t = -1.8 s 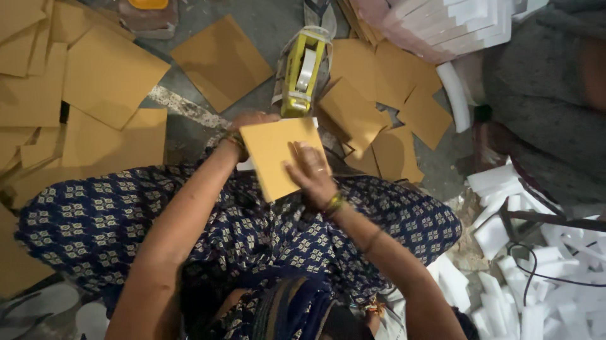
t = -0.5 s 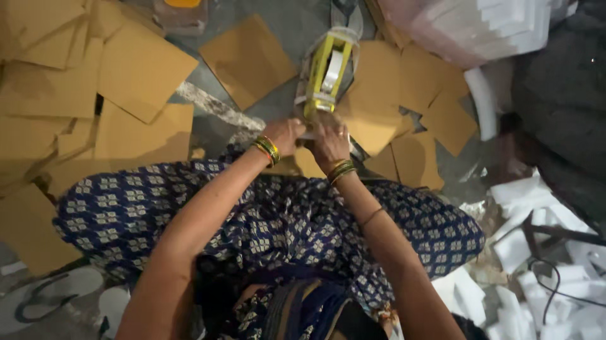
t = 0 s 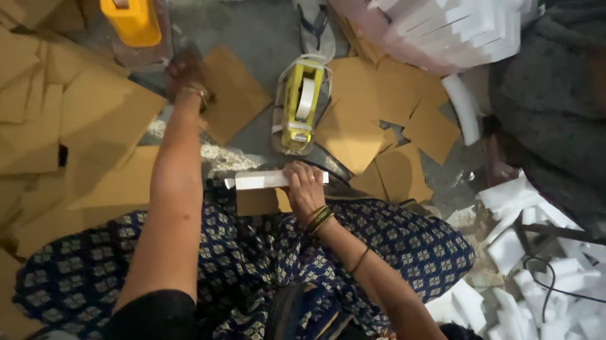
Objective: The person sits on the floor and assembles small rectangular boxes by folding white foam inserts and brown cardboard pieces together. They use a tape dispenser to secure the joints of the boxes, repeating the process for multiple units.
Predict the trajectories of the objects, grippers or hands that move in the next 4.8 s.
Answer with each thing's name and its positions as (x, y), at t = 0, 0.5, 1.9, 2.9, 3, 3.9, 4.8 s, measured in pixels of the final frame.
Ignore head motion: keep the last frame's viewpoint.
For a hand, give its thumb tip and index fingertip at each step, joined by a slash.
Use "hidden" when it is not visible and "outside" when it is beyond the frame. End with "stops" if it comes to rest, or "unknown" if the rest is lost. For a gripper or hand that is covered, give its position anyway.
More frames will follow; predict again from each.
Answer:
small brown cardboard sheet: (263, 200) (277, 238) (265, 192) (266, 197) (269, 197) (279, 184) (286, 191)
white L-shaped foam insert: (275, 179) (280, 212) (277, 167) (283, 168) (284, 170) (286, 155) (292, 161)
large brown cardboard sheet: (228, 93) (224, 133) (298, 155) hidden hidden (286, 157) hidden
left hand: (213, 93)/(193, 63) (210, 126)/(212, 107) (280, 147)/(278, 150) (284, 179)/(280, 166) (282, 181)/(277, 170) (265, 172)/(257, 156) (296, 172)/(296, 149)
right hand: (286, 183)/(286, 169) (301, 207)/(290, 196) (280, 173)/(282, 157) (282, 175)/(299, 151) (290, 180)/(323, 152) (308, 170)/(338, 141) (298, 177)/(305, 162)

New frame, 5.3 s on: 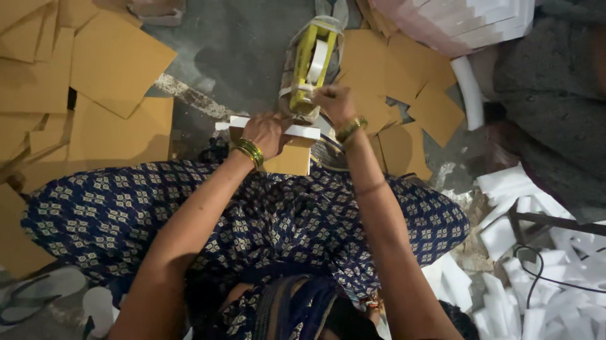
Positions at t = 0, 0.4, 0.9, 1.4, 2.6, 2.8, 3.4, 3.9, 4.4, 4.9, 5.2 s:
small brown cardboard sheet: (287, 158) (284, 154) (285, 159) (284, 163) (301, 155) (302, 157) (309, 154) (318, 158) (303, 161) (306, 164) (305, 168)
white L-shaped foam insert: (289, 129) (288, 125) (276, 127) (274, 131) (314, 128) (315, 132) (313, 135) (315, 132) (307, 132) (305, 131) (304, 139)
left hand: (287, 136)/(288, 114) (289, 136)/(298, 117) (292, 135)/(295, 121) (288, 141)/(292, 130) (280, 126)/(283, 114) (277, 128)/(280, 114) (275, 132)/(279, 121) (291, 142)/(283, 122) (290, 139)/(281, 125) (293, 139)/(290, 123) (287, 144)/(281, 126)
right hand: (312, 90)/(312, 93) (303, 156)/(303, 156) (334, 130)/(336, 126) (301, 134)/(301, 126) (334, 160)/(341, 130) (338, 100)/(340, 107) (288, 149)/(285, 149) (295, 151)/(288, 150) (299, 108)/(301, 110) (300, 116)/(307, 123) (291, 130)/(296, 126)

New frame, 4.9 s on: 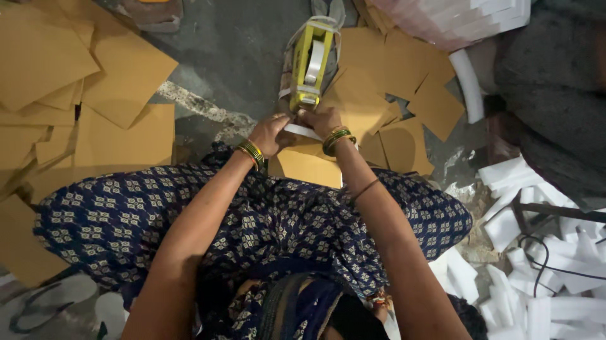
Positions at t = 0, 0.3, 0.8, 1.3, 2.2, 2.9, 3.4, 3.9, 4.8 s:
small brown cardboard sheet: (309, 164) (308, 168) (307, 170) (328, 118) (286, 161) (283, 161) (277, 174) (280, 165) (305, 162)
white L-shaped foam insert: (306, 132) (305, 140) (293, 140) (328, 72) (285, 130) (273, 128) (272, 142) (273, 132) (308, 134)
left hand: (295, 140)/(291, 124) (289, 145)/(283, 128) (287, 155)/(286, 145) (311, 124)/(298, 91) (290, 141)/(294, 126) (298, 146)/(291, 126) (292, 157)/(295, 129) (291, 140)/(288, 120) (283, 136)/(285, 120)
right hand: (300, 118)/(308, 123) (292, 132)/(297, 127) (288, 151)/(290, 138) (342, 109)/(363, 102) (313, 149)/(311, 151) (322, 141)/(324, 139) (303, 143)/(290, 134) (305, 157)/(314, 118) (345, 123)/(341, 122)

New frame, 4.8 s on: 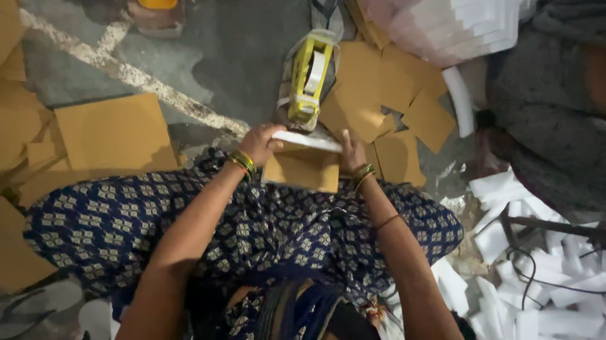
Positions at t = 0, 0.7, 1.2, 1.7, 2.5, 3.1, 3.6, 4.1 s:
large brown cardboard sheet: (115, 134) (115, 134) (115, 134) (115, 134) (115, 134) (115, 134) (113, 131) (157, 151)
left hand: (281, 141)/(284, 126) (285, 141)/(291, 129) (291, 148)/(290, 130) (296, 144)/(295, 127) (291, 159)/(286, 144) (287, 171)/(285, 154) (173, 114)/(135, 98) (150, 94)/(134, 83)
right hand: (343, 131)/(339, 130) (286, 157)/(285, 156) (316, 149)/(320, 150) (301, 121)/(303, 124) (324, 130)/(322, 127) (332, 163)/(338, 143) (369, 92)/(371, 83) (397, 45)/(410, 26)

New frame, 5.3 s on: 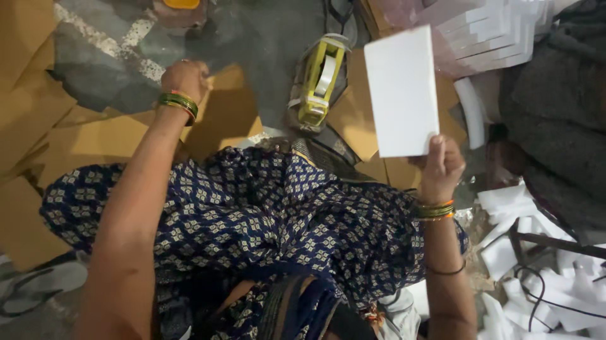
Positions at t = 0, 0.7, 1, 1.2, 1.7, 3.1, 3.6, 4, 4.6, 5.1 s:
white L-shaped foam insert: (402, 93) (370, 149) (378, 138) (379, 138) (285, 153) (314, 163) (331, 189) (317, 172) (297, 171) (290, 167)
large brown cardboard sheet: (220, 113) (226, 107) (258, 109) (242, 115) (181, 67) (277, 153) (293, 140) (292, 132) (292, 138) (253, 171)
large brown cardboard sheet: hidden hidden hidden (291, 165) (229, 103) stops
left hand: (201, 79)/(203, 78) (215, 81)/(215, 73) (225, 68)/(223, 71) (203, 72)/(199, 75) (139, 22)/(129, 21) (296, 118)/(306, 115) (290, 117)/(302, 108) (295, 118)/(305, 104) (293, 130)/(301, 121) (302, 136)/(302, 139)
right hand: (440, 136)/(425, 143) (379, 176)/(400, 164) (387, 176)/(398, 168) (385, 178)/(396, 169) (313, 189)/(297, 178) (311, 186)/(318, 169) (345, 175)/(337, 155) (337, 162)/(334, 142) (309, 165)/(305, 150) (305, 158)/(309, 134)

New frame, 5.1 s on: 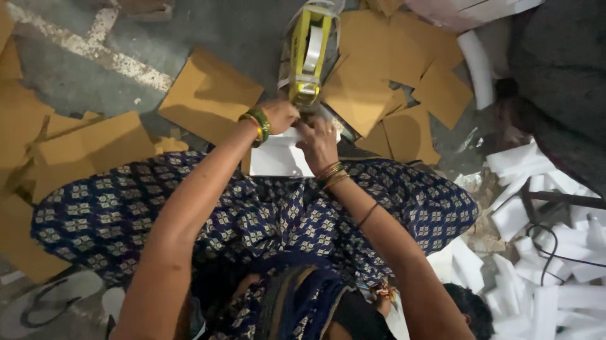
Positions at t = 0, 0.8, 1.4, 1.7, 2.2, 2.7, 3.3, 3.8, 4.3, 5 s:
white L-shaped foam insert: (284, 154) (286, 136) (285, 142) (283, 140) (281, 145) (286, 137) (247, 159) (299, 120) (296, 114) (300, 118)
large brown cardboard sheet: (246, 162) (292, 107) (289, 112) (288, 114) hidden hidden hidden hidden hidden hidden
small brown cardboard sheet: (357, 95) (357, 95) (357, 95) (357, 95) (363, 96) (368, 86) (290, 149) (280, 150) (284, 146) (288, 149)
left hand: (294, 120)/(294, 123) (272, 130)/(268, 115) (264, 139)/(262, 124) (263, 140)/(259, 123) (270, 135)/(273, 119) (279, 124)/(278, 113) (291, 126)/(288, 119) (281, 121)/(285, 121) (280, 131)/(281, 109) (292, 143)/(285, 111)
right hand: (299, 143)/(301, 117) (308, 136)/(324, 106) (306, 144)/(313, 132) (306, 143)/(310, 133) (333, 124)/(339, 99) (381, 120)/(384, 107) (294, 164)/(288, 143) (276, 173)/(276, 142) (294, 164)/(281, 139) (315, 134)/(314, 129)

